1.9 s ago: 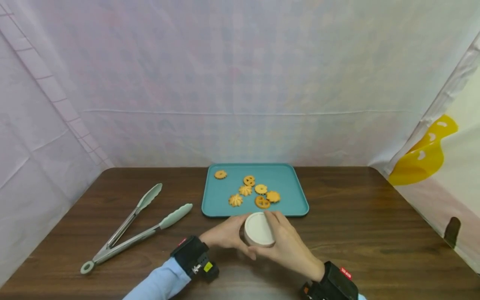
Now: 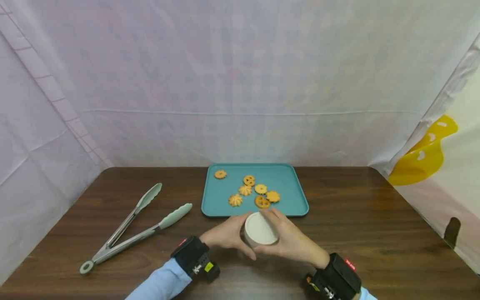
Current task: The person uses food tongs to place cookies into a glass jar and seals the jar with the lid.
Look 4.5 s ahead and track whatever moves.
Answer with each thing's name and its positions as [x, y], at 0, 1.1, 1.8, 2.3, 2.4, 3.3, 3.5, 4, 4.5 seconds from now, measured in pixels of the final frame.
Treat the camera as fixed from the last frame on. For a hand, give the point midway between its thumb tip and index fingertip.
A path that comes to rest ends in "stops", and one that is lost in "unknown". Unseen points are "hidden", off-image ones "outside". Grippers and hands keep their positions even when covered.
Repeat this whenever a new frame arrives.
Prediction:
white round jar lid: [262, 228] [262, 228] [262, 228] [276, 224] [288, 223] [312, 241] [316, 241] stops
right hand: [253, 228] [253, 228] [253, 226] [270, 218] [281, 218] [303, 239] [294, 231] [264, 234] [258, 235]

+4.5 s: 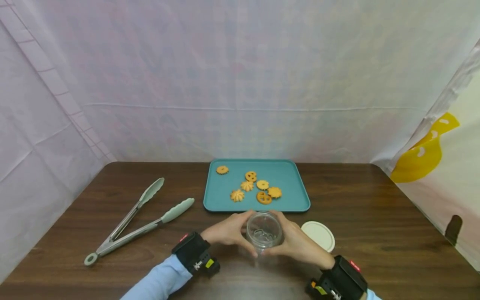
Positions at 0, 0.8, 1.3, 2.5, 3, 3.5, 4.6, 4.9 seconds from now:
metal tongs with pale green tips: [140, 221] [140, 221] [140, 222] [158, 207] [172, 207] [196, 201] stops
left hand: [258, 235] [161, 209] [149, 215] [164, 205] [180, 202] [202, 202] stops

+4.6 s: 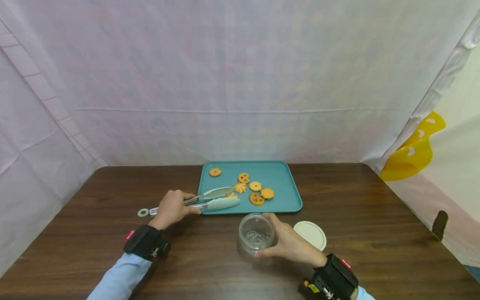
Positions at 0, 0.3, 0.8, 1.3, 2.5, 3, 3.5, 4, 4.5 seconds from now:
metal tongs with pale green tips: [190, 204] [190, 204] [188, 204] [188, 201] [211, 220] [211, 220] [210, 220] [197, 204] [178, 192]
star-shaped cookie: [230, 196] [230, 196] [230, 194] [236, 194] [259, 224] [256, 237] stops
left hand: [197, 204] [197, 203] [194, 203] [194, 202] [212, 220] [212, 220] [211, 220] [200, 204] [184, 190]

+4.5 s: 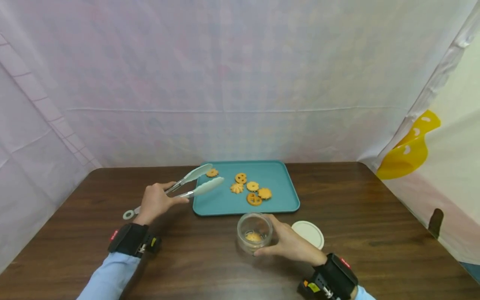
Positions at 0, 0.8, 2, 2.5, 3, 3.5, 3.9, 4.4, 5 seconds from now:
metal tongs with pale green tips: [175, 193] [176, 186] [176, 181] [174, 182] [173, 183] [174, 185] [181, 191] [180, 197] [185, 203]
round scalloped cookie with dark specks: [212, 172] [212, 172] [213, 172] [210, 170] [211, 168] [218, 169] [230, 177] [229, 205] [229, 205]
left hand: [181, 191] [181, 185] [183, 180] [182, 180] [181, 181] [181, 186] [187, 192] [188, 198] [192, 204]

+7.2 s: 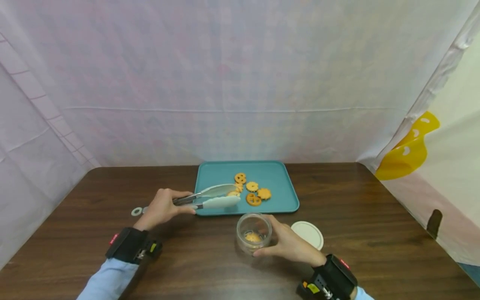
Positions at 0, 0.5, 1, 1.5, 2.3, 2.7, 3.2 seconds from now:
metal tongs with pale green tips: [187, 203] [196, 204] [206, 216] [207, 218] [206, 220] [198, 205] [195, 197]
round scalloped cookie with dark specks: [233, 195] [246, 199] [256, 220] [256, 224] [255, 235] stops
left hand: [193, 202] [198, 204] [207, 216] [208, 219] [207, 220] [204, 205] [200, 197]

